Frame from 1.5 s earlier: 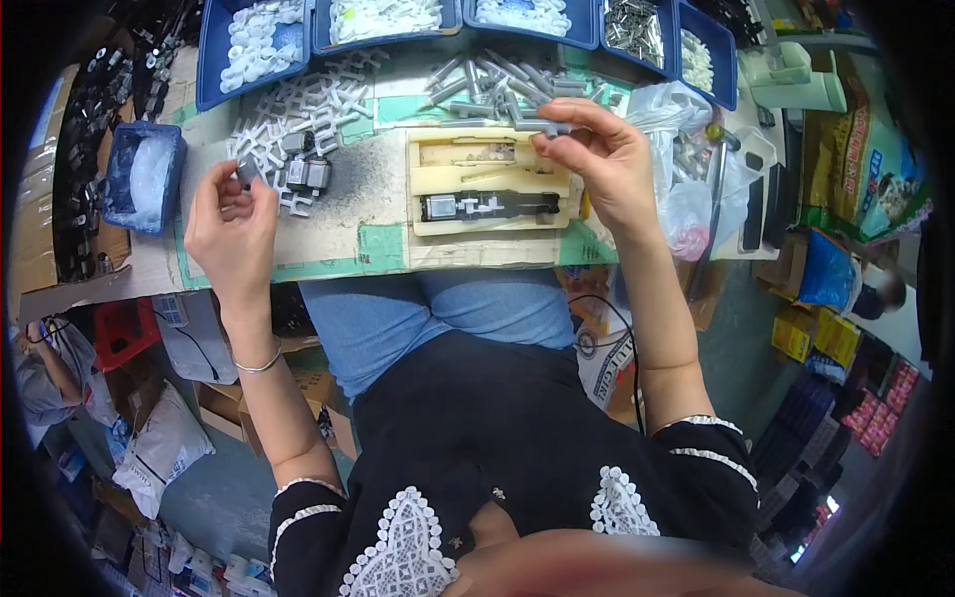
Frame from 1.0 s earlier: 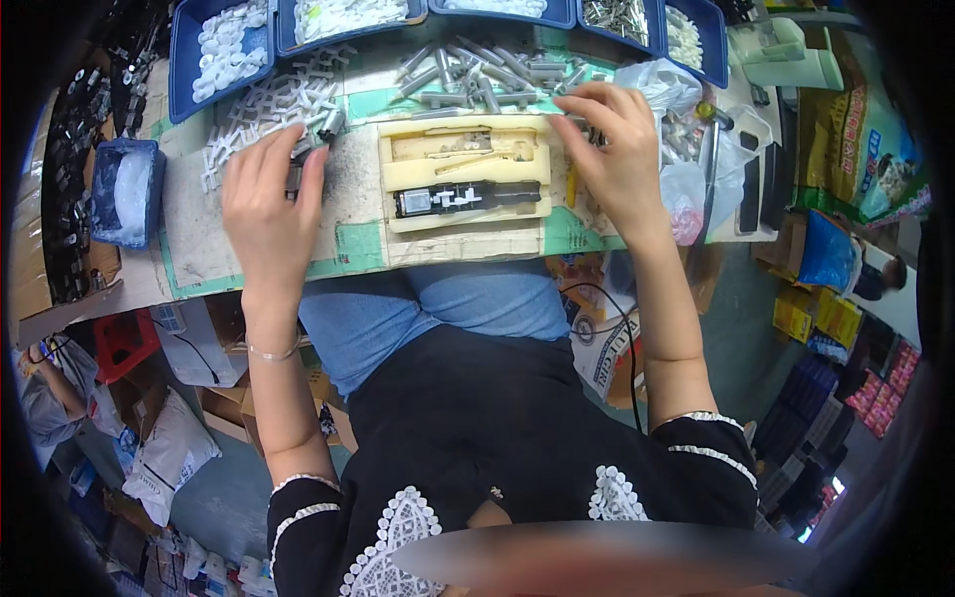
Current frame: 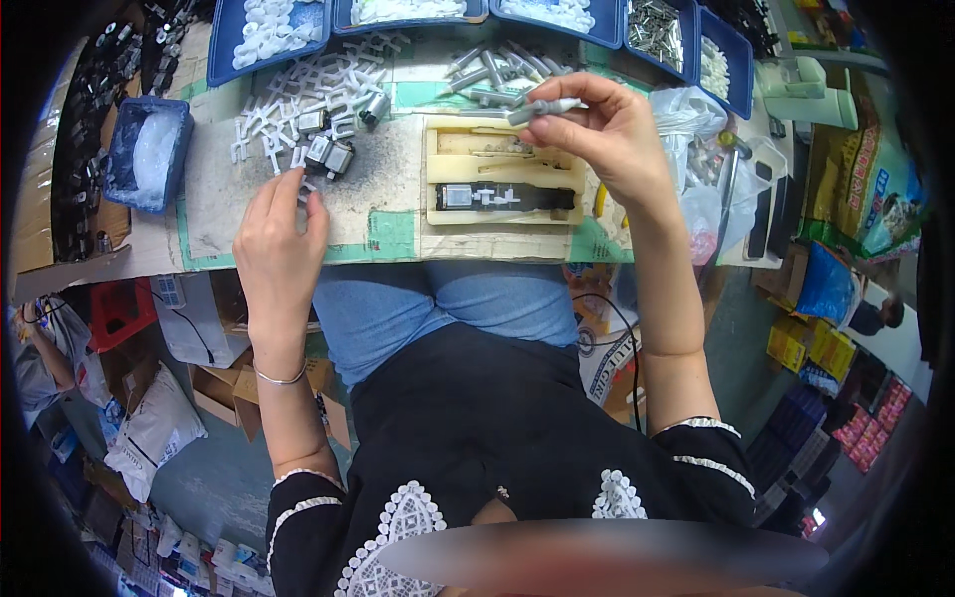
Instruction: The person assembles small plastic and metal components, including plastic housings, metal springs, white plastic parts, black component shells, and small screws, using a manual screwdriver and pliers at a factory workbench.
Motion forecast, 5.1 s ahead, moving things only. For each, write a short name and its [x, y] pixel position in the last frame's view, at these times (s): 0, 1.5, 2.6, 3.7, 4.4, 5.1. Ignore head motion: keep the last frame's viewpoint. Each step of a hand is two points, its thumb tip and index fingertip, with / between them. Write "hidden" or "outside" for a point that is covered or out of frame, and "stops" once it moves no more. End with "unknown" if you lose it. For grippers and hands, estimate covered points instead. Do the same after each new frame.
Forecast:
gray cylindrical sleeve with tip: [543, 109] [507, 119] [540, 200] stops
white plastic cross shaft: [309, 185] [164, 162] [502, 196] stops
left hand: [310, 196]/[298, 172] [155, 165]/[156, 155] [444, 213]/[448, 185] [491, 228]/[495, 194] [147, 52]/[143, 48] [416, 170]/[385, 112]
right hand: [535, 120]/[527, 98] [529, 141]/[531, 99] [555, 226]/[562, 199] [559, 212]/[567, 199] [613, 187]/[619, 180] [504, 121]/[477, 94]

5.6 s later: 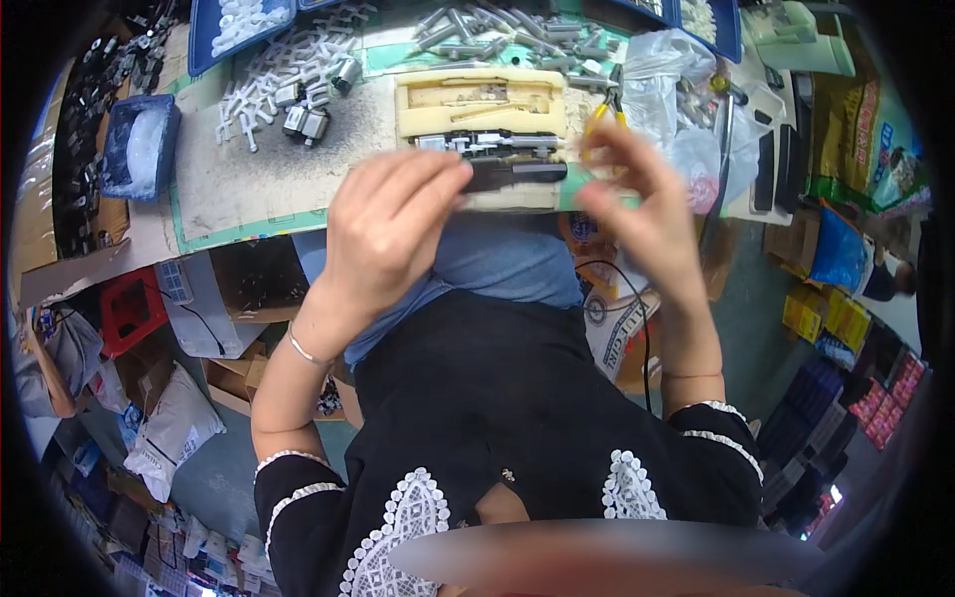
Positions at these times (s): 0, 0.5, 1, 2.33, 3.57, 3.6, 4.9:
black plastic cover shell: [500, 175] [498, 144] [504, 143] [477, 141] [504, 144] [503, 143] [476, 148]
small yellow-faced mallet: [727, 137] [729, 139] [635, 164] [573, 157] [733, 137] [727, 145] [727, 145]
yellow-handled pliers: [607, 110] [607, 110] [607, 110] [607, 110] [607, 110] [607, 110] [541, 207]
left hand: [452, 198]/[460, 169] [474, 170]/[481, 140] [475, 151]/[471, 151] [485, 218]/[479, 221] [481, 167]/[496, 133] [481, 157]/[493, 122] [468, 162]/[472, 123]
right hand: [575, 192]/[588, 126] [729, 109]/[741, 101] [597, 148]/[587, 110] [507, 144]/[509, 122] [722, 114]/[732, 120] [712, 117]/[721, 121] [531, 253]/[558, 245]

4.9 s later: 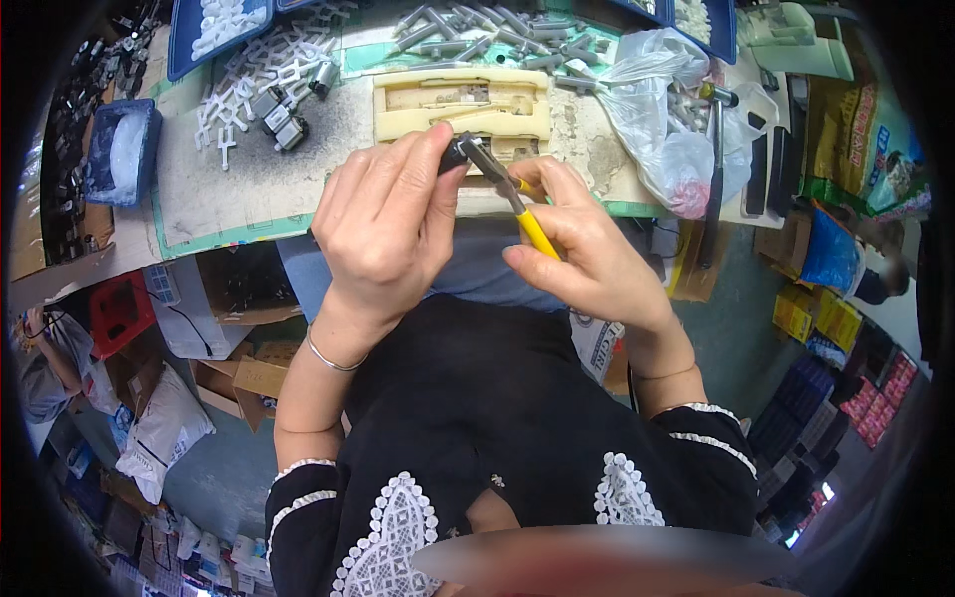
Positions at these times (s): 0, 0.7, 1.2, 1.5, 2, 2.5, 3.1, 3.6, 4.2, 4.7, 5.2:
black housing with motor and gears: [452, 157] [288, 279] hidden hidden hidden hidden hidden hidden hidden hidden hidden
black plastic cover shell: [452, 151] [288, 276] hidden hidden hidden hidden hidden hidden hidden hidden hidden
yellow-handled pliers: [521, 213] [617, 122] [598, 123] stops
bunch of black plastic shells: hidden hidden hidden hidden outside outside [433, 28] stops
black plastic housing shell: hidden hidden hidden hidden hidden [463, 12] [443, 138] [438, 148] [450, 147] [457, 148] [462, 148]
small silver motor: [285, 127] [285, 127] [285, 127] [285, 127] [285, 127] [285, 127] [285, 127] [303, 129] [403, 154] [409, 150] [411, 148]
left hand: [445, 165]/[448, 125] [307, 292]/[309, 276] [272, 259]/[271, 246] [268, 258]/[263, 253] [327, 261]/[327, 231] [386, 17]/outside [410, 163]/[415, 151] [316, 135]/[303, 112] [422, 149]/[405, 144] [421, 134]/[401, 146] outside
right hand: [511, 259]/[540, 251] [594, 151]/[621, 135] outside outside unknown

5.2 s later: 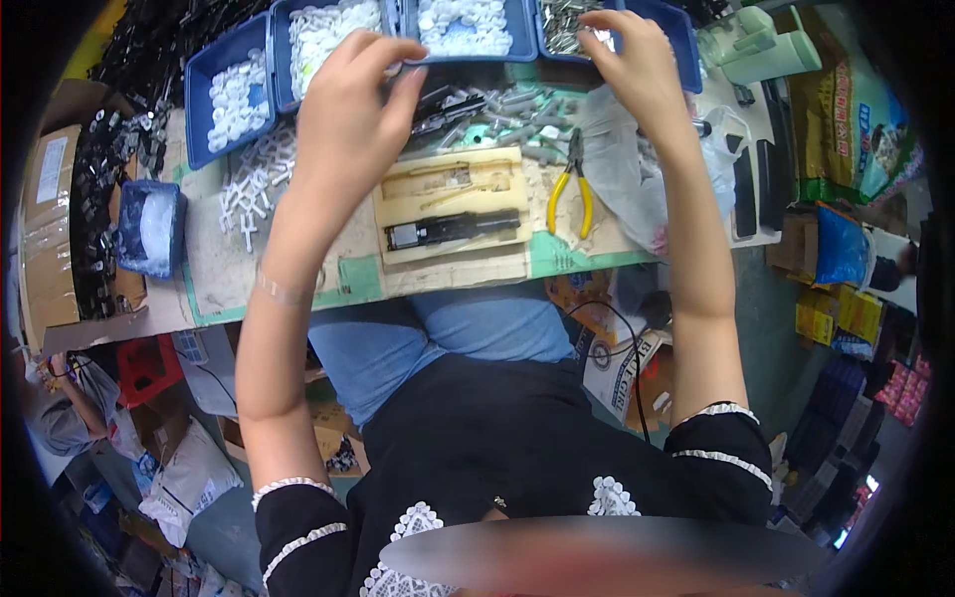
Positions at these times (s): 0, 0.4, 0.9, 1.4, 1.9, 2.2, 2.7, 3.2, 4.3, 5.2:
small white plastic gear: hidden hidden [475, 12] [465, 119] [470, 233] [443, 241] [429, 227] stops
thin metal axle pin: hidden hidden hidden [479, 110] [477, 231] [448, 241] [430, 228] hidden hidden hidden
white plastic gear: hidden hidden hidden hidden hidden hidden hidden hidden [465, 166] [443, 231]
thin metal axle pin: hidden hidden hidden hidden hidden hidden hidden hidden [476, 168] [447, 235]
left hand: [418, 74]/[420, 60] [473, 31]/[462, 24] [467, 16]/[465, 8] [435, 116]/[461, 99] [465, 261]/[461, 268] [444, 281]/[442, 283] [435, 249]/[426, 246] [328, 82]/[327, 73] [436, 161]/[447, 159] [437, 278]/[426, 241]
right hand: [585, 35]/[588, 22] [564, 29]/[571, 27] [563, 4]/outside [497, 113]/[536, 108] [487, 223]/[486, 204] [462, 243]/[463, 231] [460, 197]/[470, 156] [581, 27]/[586, 28] [483, 179]/[514, 173] [468, 243]/[463, 234]

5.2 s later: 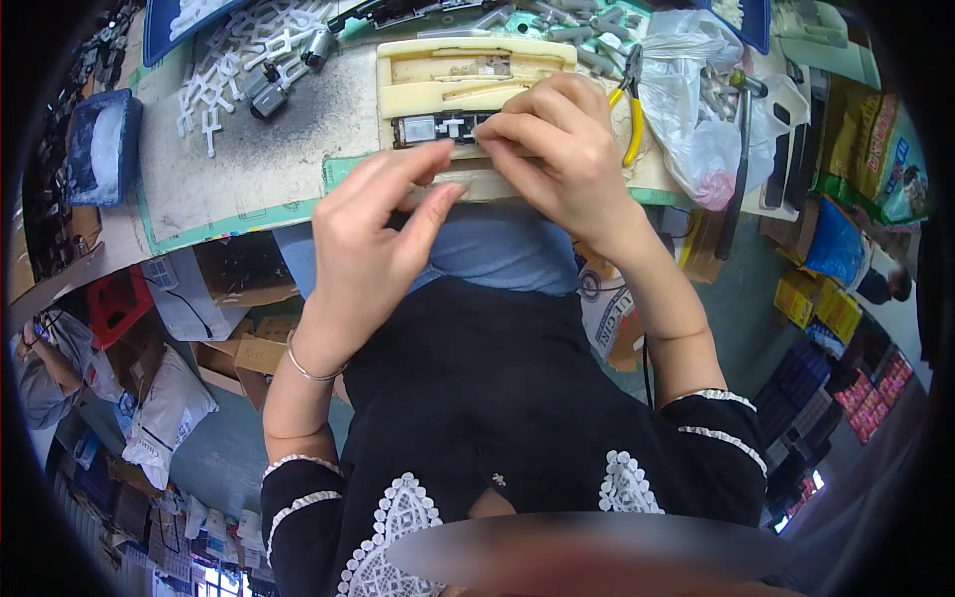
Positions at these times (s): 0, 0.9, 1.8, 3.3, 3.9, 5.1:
round white plastic cam gear: hidden hidden hidden [457, 71] [470, 101] [491, 170]
thin metal axle pin: hidden hidden hidden [513, 62] [488, 107] [489, 171]
left hand: [453, 191]/[445, 142] [448, 155]/[435, 137] outside [410, 61]/[453, 52] [440, 98]/[467, 93] [480, 192]/[470, 148]
right hand: [495, 151]/[493, 140] outside outside [537, 78]/[549, 51] [496, 129]/[537, 126] [515, 181]/[518, 167]

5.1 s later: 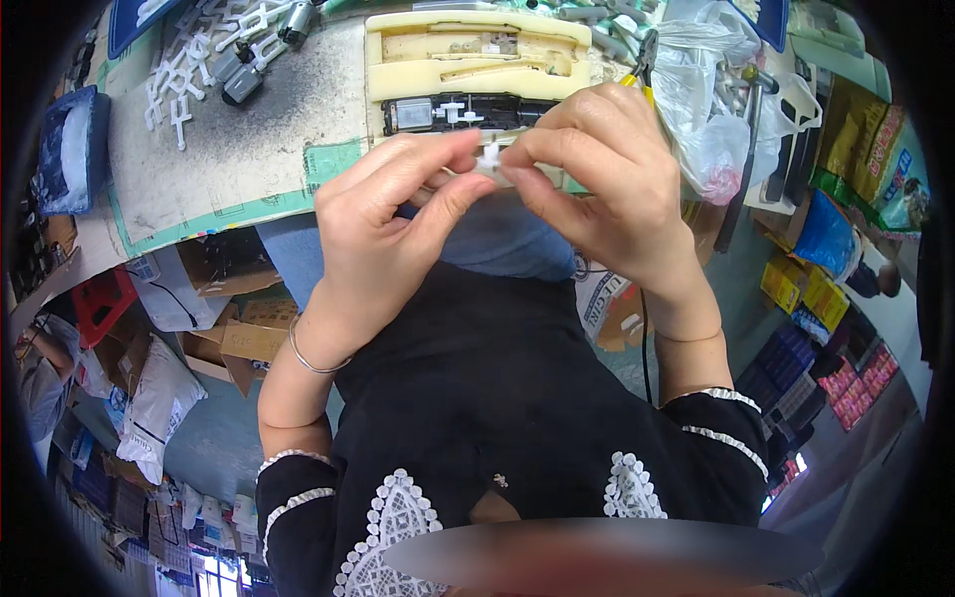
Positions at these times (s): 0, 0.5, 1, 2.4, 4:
round white plastic cam gear: [491, 155] [485, 109] stops
thin metal axle pin: [494, 161] [488, 115] hidden hidden hidden
left hand: [482, 183]/[472, 135] [457, 164]/[463, 126] [472, 176]/[485, 131] [199, 72]/[184, 73] [99, 144]/[100, 121]
right hand: [522, 173]/[527, 159] [510, 125]/[518, 118] [509, 133]/[495, 99] outside [614, 35]/outside

